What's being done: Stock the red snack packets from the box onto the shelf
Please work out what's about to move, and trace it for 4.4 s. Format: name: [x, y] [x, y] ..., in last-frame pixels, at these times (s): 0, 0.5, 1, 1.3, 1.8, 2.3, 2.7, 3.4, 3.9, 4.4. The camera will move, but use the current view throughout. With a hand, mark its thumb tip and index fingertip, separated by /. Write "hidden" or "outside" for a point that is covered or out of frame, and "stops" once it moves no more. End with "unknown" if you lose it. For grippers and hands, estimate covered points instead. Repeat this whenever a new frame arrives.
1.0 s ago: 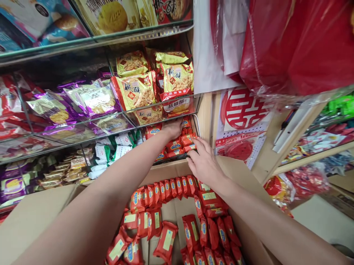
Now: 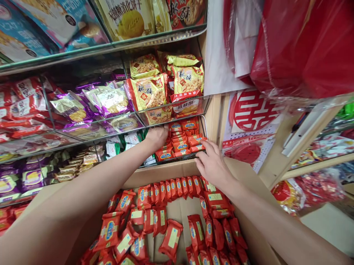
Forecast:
red snack packet with blue logo: hidden hidden hidden hidden hidden hidden [160, 217] [153, 219] [175, 147] [179, 133]
left hand: [163, 135]/[165, 129] [185, 134]/[191, 123] [189, 134]/[192, 127] [183, 144]/[189, 136] outside unknown
right hand: [198, 158]/[197, 157] [198, 158]/[197, 157] [198, 159]/[197, 159] [198, 158]/[196, 157] [192, 230]/[184, 215] [195, 251]/[187, 240] [168, 221]/[170, 219] [157, 226]/[161, 212] [173, 152]/[180, 144] [180, 133]/[186, 125]

